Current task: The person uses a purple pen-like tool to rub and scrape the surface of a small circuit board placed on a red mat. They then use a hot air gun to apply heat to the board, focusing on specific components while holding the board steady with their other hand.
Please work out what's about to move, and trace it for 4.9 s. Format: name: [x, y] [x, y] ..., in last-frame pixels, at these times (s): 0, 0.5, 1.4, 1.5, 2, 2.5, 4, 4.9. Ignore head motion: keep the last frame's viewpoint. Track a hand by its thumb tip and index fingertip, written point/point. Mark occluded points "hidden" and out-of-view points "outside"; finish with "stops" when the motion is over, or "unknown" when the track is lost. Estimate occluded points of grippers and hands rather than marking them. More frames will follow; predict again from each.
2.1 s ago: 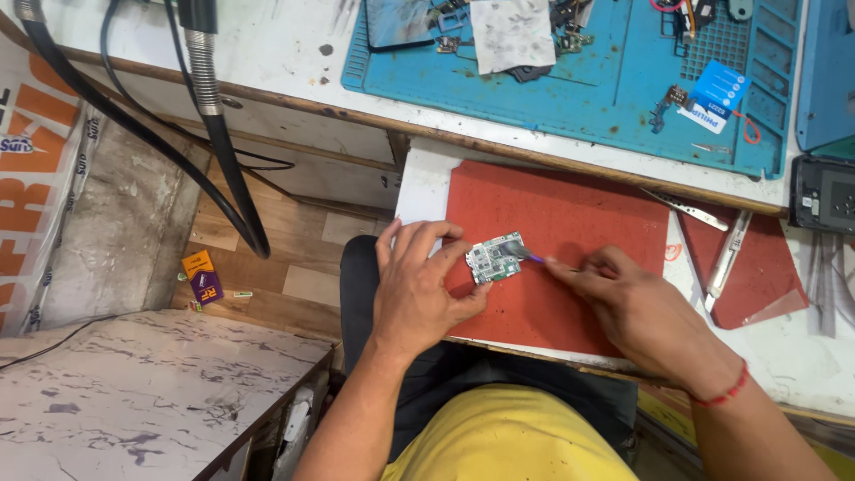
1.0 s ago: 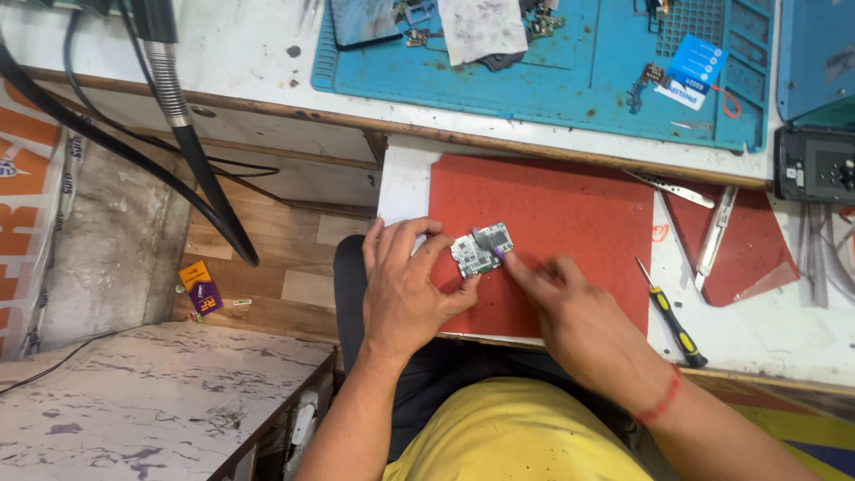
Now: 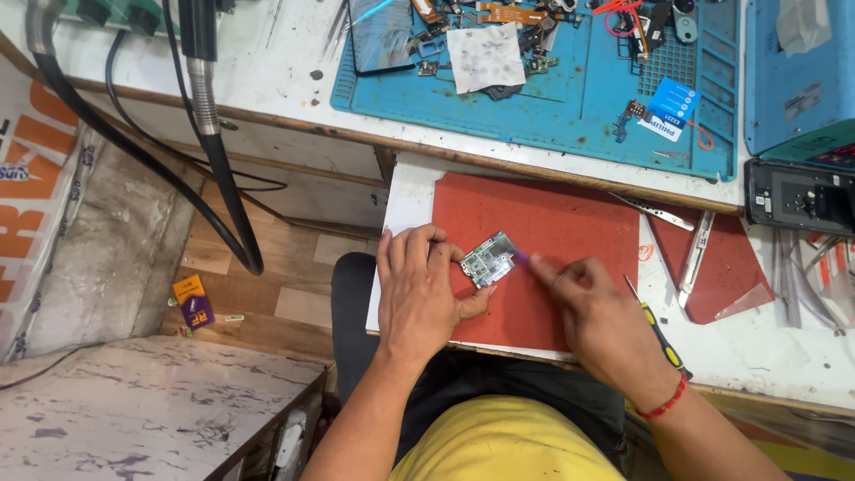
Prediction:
purple toothbrush: [522, 258] [524, 251] [508, 266] [520, 250] [518, 259] [517, 288] [502, 263] [516, 254]
right hand: [571, 303]/[538, 258] [566, 294]/[535, 251] [553, 313]/[515, 262] [560, 295]/[532, 251] [572, 303]/[531, 255] [572, 334]/[527, 284] [545, 300]/[514, 259] [561, 292]/[530, 249]

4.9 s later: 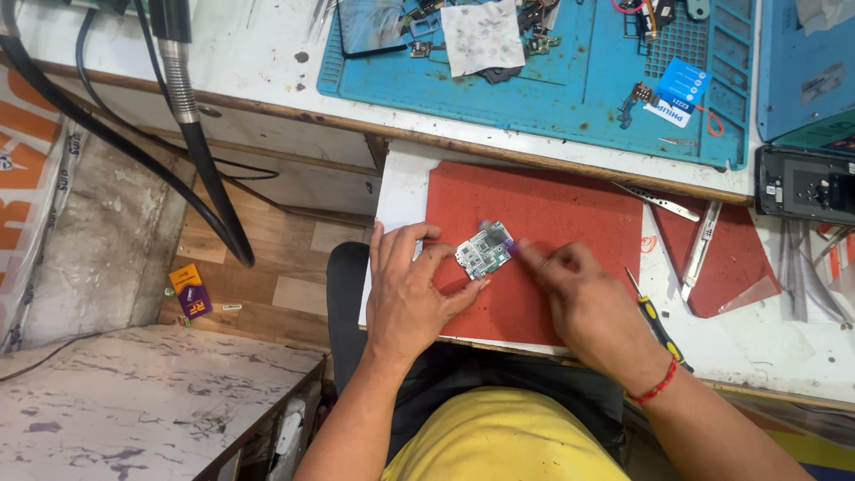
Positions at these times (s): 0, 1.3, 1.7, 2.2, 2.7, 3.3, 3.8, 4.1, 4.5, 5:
purple toothbrush: [510, 246] [508, 269] [498, 272] [502, 280] [493, 264] [493, 279] [489, 273] [492, 268] [492, 274] [501, 259]
right hand: [556, 286]/[524, 241] [556, 309]/[519, 262] [548, 310]/[512, 266] [569, 335]/[512, 276] [534, 310]/[503, 262] [554, 331]/[502, 273] [541, 319]/[495, 268] [545, 305]/[504, 258] [548, 316]/[500, 264] [547, 299]/[513, 253]

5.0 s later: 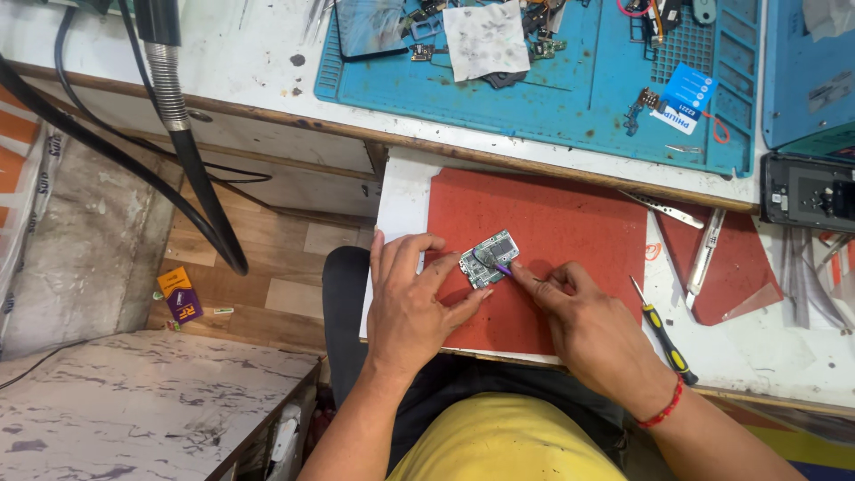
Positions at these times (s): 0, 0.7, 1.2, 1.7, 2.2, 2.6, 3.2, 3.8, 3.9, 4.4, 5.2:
small green circuit board: [489, 259] [488, 258] [485, 262] [486, 259] [489, 261] [490, 262] [493, 267] [476, 367] stops
purple toothbrush: [504, 269] [492, 273] [508, 265] [519, 267] [510, 283] [502, 262] [563, 248] [565, 281] [576, 284] [609, 262] [638, 253]
black hot air gun with hose: [158, 20] [158, 20] [158, 20] [158, 20] [158, 20] [158, 20] [158, 20] [158, 20] [180, 79] [217, 40] outside
left hand: [484, 297]/[457, 260] [483, 297]/[455, 260] [480, 295]/[457, 259] [481, 292]/[457, 258] [480, 295]/[458, 259] [481, 294]/[459, 258] [489, 292]/[461, 254] [249, 148]/[181, 115] [244, 141]/[206, 129] [278, 107]/[267, 97] [525, 407]/[503, 340]
right hand: [551, 309]/[517, 263] [537, 316]/[507, 270] [572, 310]/[524, 260] [562, 334]/[530, 261] [565, 336]/[517, 277] [551, 313]/[516, 263] [589, 284]/[576, 245] [573, 294]/[583, 277] [572, 294]/[585, 276] [582, 287]/[605, 262] [478, 400]/[490, 347]

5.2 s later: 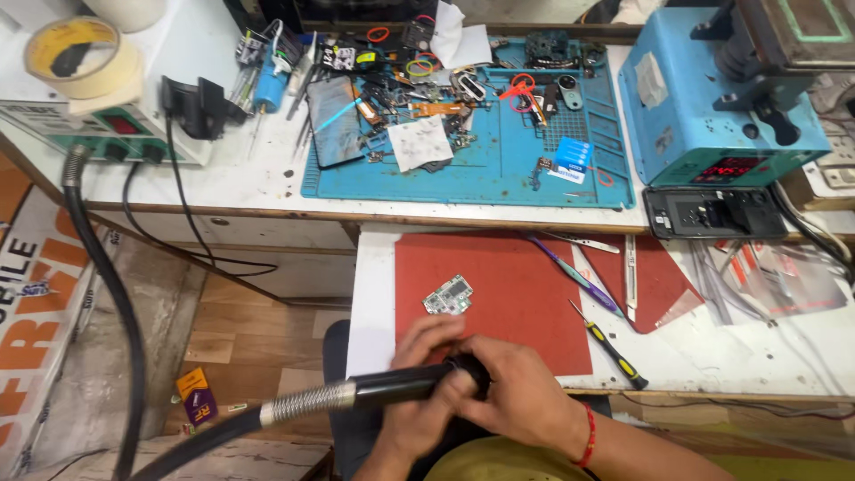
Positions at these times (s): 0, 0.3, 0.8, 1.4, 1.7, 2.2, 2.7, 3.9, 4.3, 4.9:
small green circuit board: [449, 295] [449, 295] [456, 296] [457, 272] [459, 270] [458, 277] [460, 280] [450, 282] stops
black hot air gun with hose: [412, 383] [392, 353] [370, 318] [370, 308] [372, 312] [370, 308] [376, 313] stops
left hand: [470, 378]/[454, 336] [409, 328]/[424, 327] [385, 291]/[392, 293] [389, 299]/[394, 296] [385, 303]/[388, 297] [400, 297]/[399, 290] [398, 299]/[397, 291] [407, 301]/[403, 292] [399, 303]/[394, 293] [401, 293]/[394, 287]
right hand: [448, 398]/[454, 354] [527, 286]/[496, 289] [489, 307]/[455, 268] [493, 303]/[467, 265] [491, 296]/[468, 266] [489, 292]/[470, 263] [487, 291]/[469, 263] stops

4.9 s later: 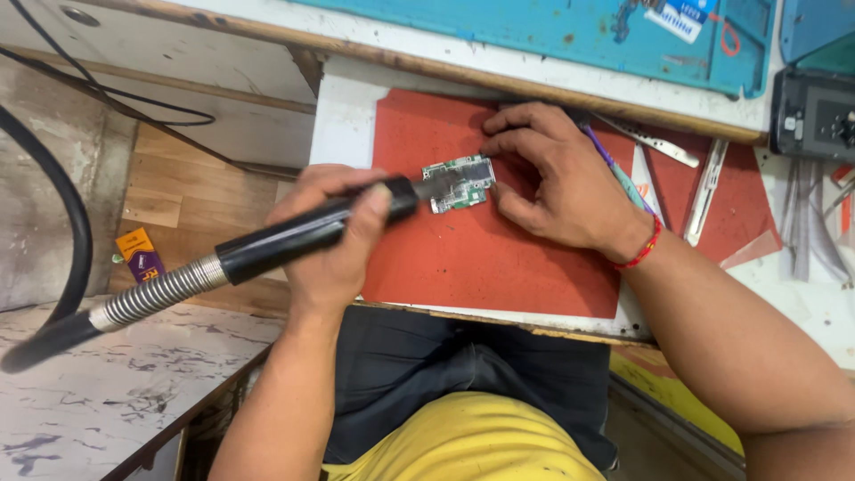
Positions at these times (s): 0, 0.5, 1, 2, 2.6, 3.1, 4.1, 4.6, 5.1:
black hot air gun with hose: [327, 226] [313, 221] [317, 224] [339, 233] [331, 212] [321, 214] [333, 221] [324, 227] [348, 240]
left hand: [380, 186]/[371, 175] [367, 189]/[363, 179] [374, 199]/[366, 183] [394, 209]/[380, 180] [386, 190]/[373, 170] [380, 195]/[371, 176] [398, 203]/[382, 177] [383, 202]/[370, 180] [402, 219]/[388, 192]

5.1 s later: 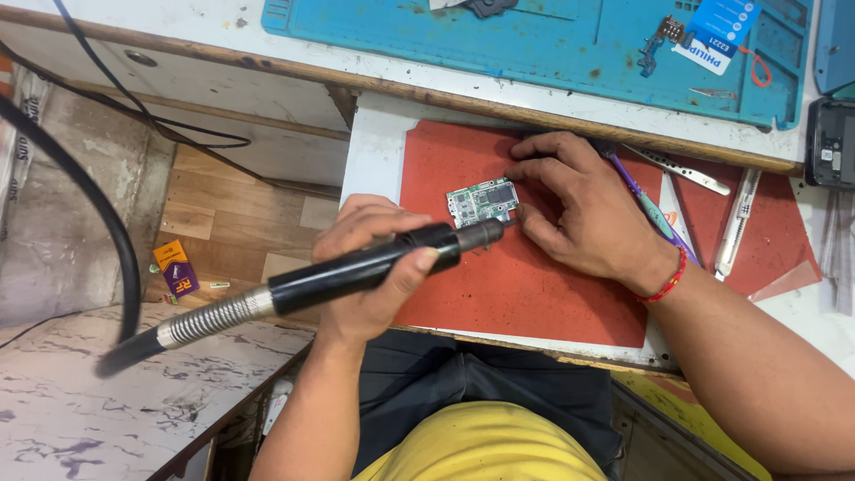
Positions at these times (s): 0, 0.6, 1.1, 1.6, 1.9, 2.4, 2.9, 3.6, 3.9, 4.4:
small green circuit board: [482, 203] [488, 209] [485, 204] [487, 209] [483, 204] [483, 206] [484, 212] [500, 217] [500, 202] [506, 206]
black hot air gun with hose: [378, 265] [358, 254] [372, 263] [367, 257] [378, 264] [376, 263] [364, 258] [353, 251] [367, 261] [378, 277]
left hand: [429, 245]/[416, 219] [417, 240]/[406, 218] [432, 247]/[419, 222] [425, 237]/[411, 211] [424, 236]/[411, 211] [424, 238]/[410, 212] [417, 230]/[404, 211] [402, 230]/[395, 214] [415, 237]/[403, 218] [420, 248]/[411, 227]
right hand: [523, 212]/[511, 171] [529, 214]/[515, 175] [529, 216]/[513, 174] [527, 212]/[512, 173] [527, 216]/[510, 175] [525, 217]/[509, 174] [525, 217]/[510, 177] [521, 242]/[506, 189] [523, 229]/[508, 172] [537, 231]/[517, 178]

